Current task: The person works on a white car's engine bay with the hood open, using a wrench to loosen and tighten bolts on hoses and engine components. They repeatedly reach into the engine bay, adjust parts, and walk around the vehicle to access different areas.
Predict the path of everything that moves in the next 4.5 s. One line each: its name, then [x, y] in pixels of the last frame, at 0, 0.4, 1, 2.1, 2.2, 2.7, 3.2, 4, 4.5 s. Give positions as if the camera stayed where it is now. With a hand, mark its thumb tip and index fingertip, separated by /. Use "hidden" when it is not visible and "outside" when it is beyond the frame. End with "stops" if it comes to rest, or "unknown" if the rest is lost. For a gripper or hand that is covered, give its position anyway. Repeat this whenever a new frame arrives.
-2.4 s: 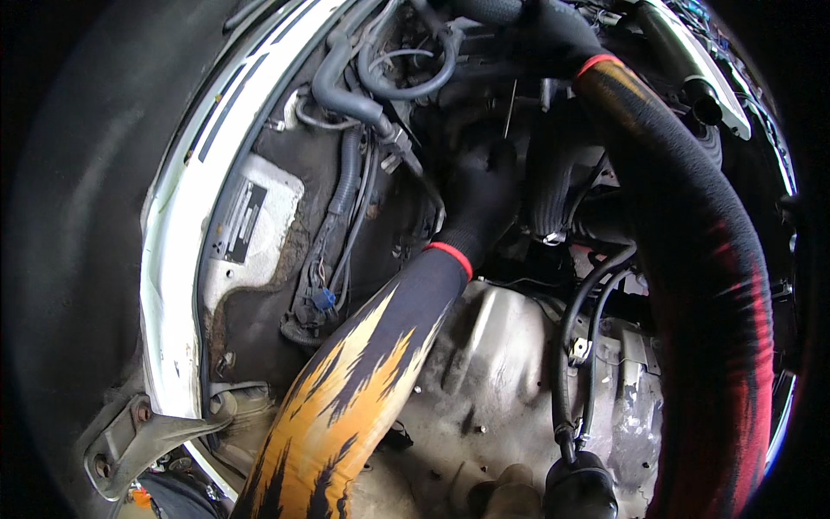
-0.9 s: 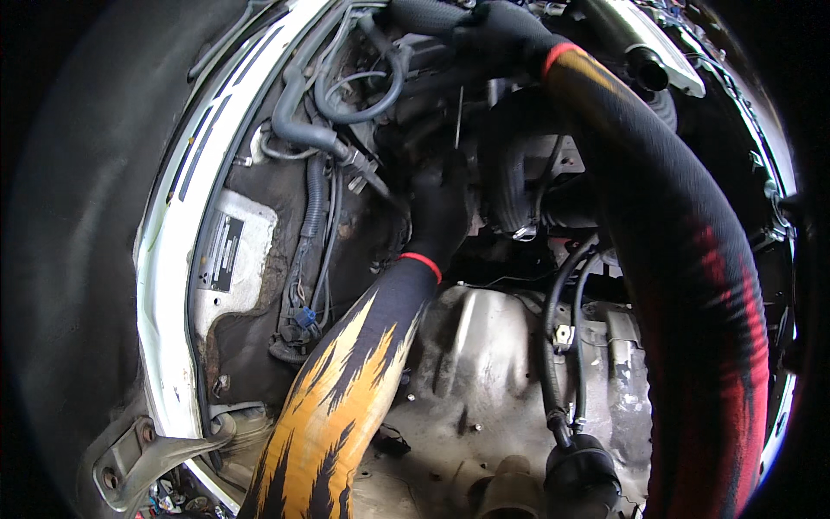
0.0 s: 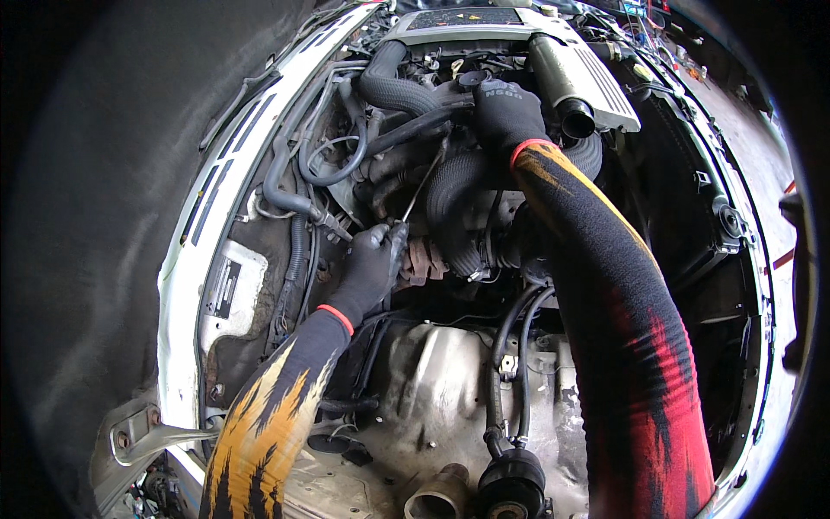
long steel wrench: [415, 199] [420, 180] [431, 180] [433, 176] [433, 175] [416, 187] [418, 179] [421, 185] [246, 447]
left hand: [404, 221]/[405, 242] [410, 204]/[408, 227] [420, 211]/[423, 222] [419, 215]/[421, 215] [419, 215]/[421, 217] [408, 210]/[417, 234] [419, 202]/[423, 226] [417, 213]/[426, 230] [252, 489]/[260, 483]
right hand: [481, 100]/[484, 95] [481, 102]/[483, 94] [483, 106]/[482, 99] [478, 115]/[480, 102] [479, 114]/[481, 101] [475, 117]/[484, 107] [480, 110]/[483, 102] [475, 117]/[481, 99] [440, 111]/[462, 89]

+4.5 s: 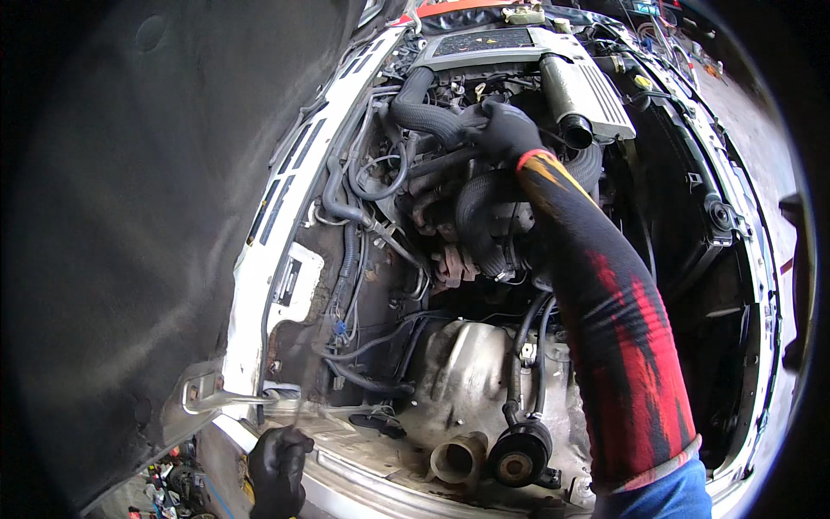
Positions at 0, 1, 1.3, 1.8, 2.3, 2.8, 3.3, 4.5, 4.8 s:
long steel wrench: [300, 405] [297, 374] [285, 393] outside outside hidden hidden hidden hidden
left hand: [300, 440]/[306, 437] [304, 434]/[308, 433] [300, 443]/[293, 431] outside outside [674, 487]/[672, 484] [699, 453]/[694, 454] [787, 357]/[779, 352] [795, 283]/[791, 289]
right hand: [464, 134]/[483, 113] [426, 107]/[453, 95] [619, 304]/[613, 253] outside unknown

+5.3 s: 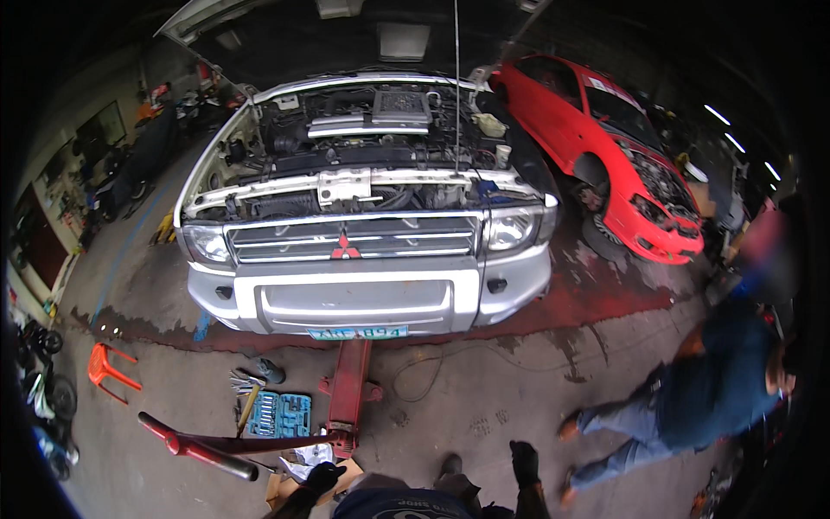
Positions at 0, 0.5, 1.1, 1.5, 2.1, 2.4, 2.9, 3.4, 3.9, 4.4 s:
left hand: [338, 477]/[344, 471] [388, 357]/[376, 356] [362, 215]/[347, 212] [327, 141]/[319, 143] [317, 131]/[324, 133] [310, 123]/[319, 123] [300, 123]/[311, 129] [298, 126]/[310, 130] [319, 129]/[318, 127] [310, 133]/[310, 131]
right hand: [507, 448]/[513, 453] [500, 306]/[494, 301] [448, 209]/[445, 199] [425, 153]/[438, 142] [439, 155]/[444, 156] [442, 140]/[442, 141] [450, 138]/[437, 150] [427, 114]/[426, 113] [427, 113]/[427, 113] [428, 121]/[425, 121]

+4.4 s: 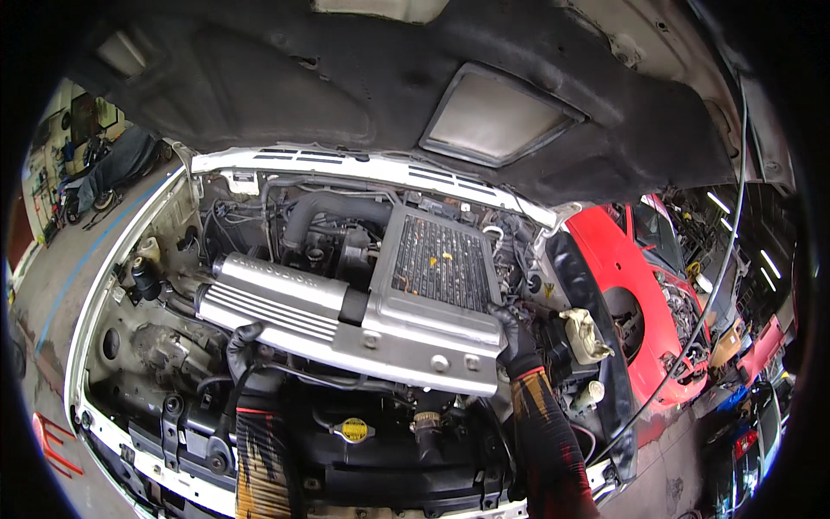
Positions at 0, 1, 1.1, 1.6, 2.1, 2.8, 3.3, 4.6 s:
intercooler with silver cover: [383, 298] [402, 295] stops
left hand: [254, 329]/[256, 315] [284, 327]/[294, 317] [287, 328]/[294, 318] [263, 338]/[275, 320] outside [659, 448]/[653, 435] [648, 392]/[648, 383] [627, 323]/[626, 326]
right hand: [492, 312]/[485, 307] outside/[538, 497] outside/[560, 517] outside outside [622, 497]/[623, 492] [623, 402]/[620, 408] [511, 218]/[499, 213]

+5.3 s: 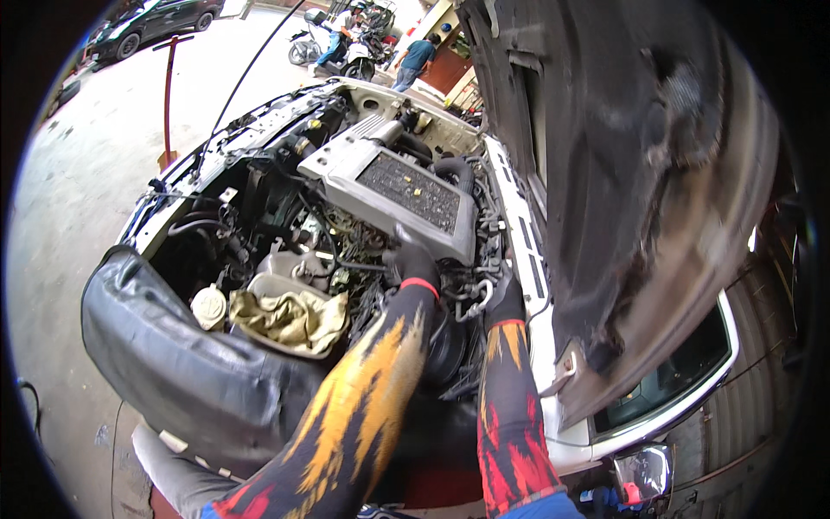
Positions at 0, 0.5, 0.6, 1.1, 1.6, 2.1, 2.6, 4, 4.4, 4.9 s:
left hand: [395, 221]/[397, 243] [407, 222]/[412, 229] [410, 222]/[416, 230] [407, 214]/[421, 219] [407, 212]/[418, 224] [404, 213]/[419, 221] [405, 220]/[418, 217] [409, 226]/[426, 219] [407, 232]/[425, 232] [412, 227]/[420, 235]
right hand: [507, 256]/[491, 260] [525, 255]/[505, 260] [527, 254]/[509, 260] [524, 253]/[511, 259] [518, 254]/[509, 254] [489, 274]/[499, 265] [492, 269]/[497, 260] [496, 246]/[502, 244] [496, 251]/[499, 249] [495, 256]/[500, 250]

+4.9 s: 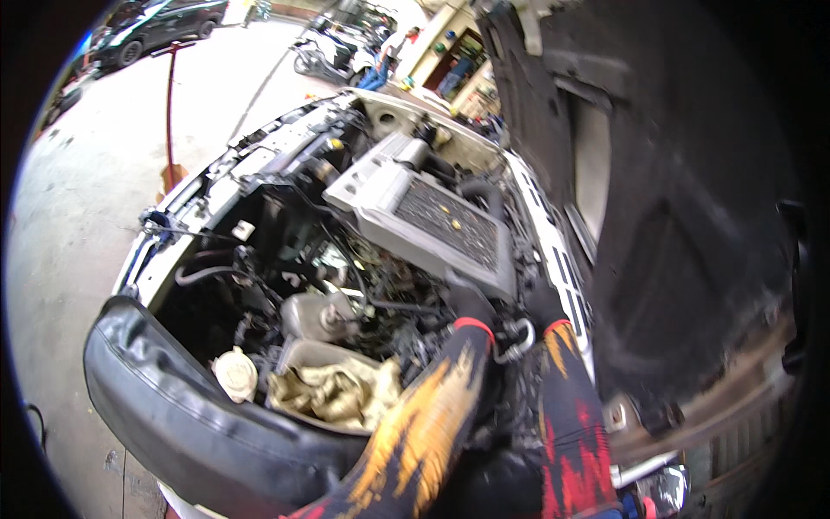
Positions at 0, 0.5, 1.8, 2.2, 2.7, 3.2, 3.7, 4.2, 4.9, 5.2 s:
left hand: [450, 264]/[455, 270] [461, 290]/[460, 235] [245, 447]/[224, 418] [253, 455]/[227, 423] [257, 459]/[228, 426] [249, 466]/[217, 426] [243, 479]/[208, 435] [247, 472]/[216, 429] [239, 486]/[204, 439] [248, 474]/[215, 435]
right hand: [528, 289]/[533, 282] [564, 292]/[562, 288] [511, 258]/[511, 260] [484, 235]/[486, 237] [491, 241]/[494, 242] [529, 282]/[533, 279] [531, 287]/[538, 278] [529, 292]/[536, 278] [533, 285]/[536, 282] [531, 291]/[537, 289]

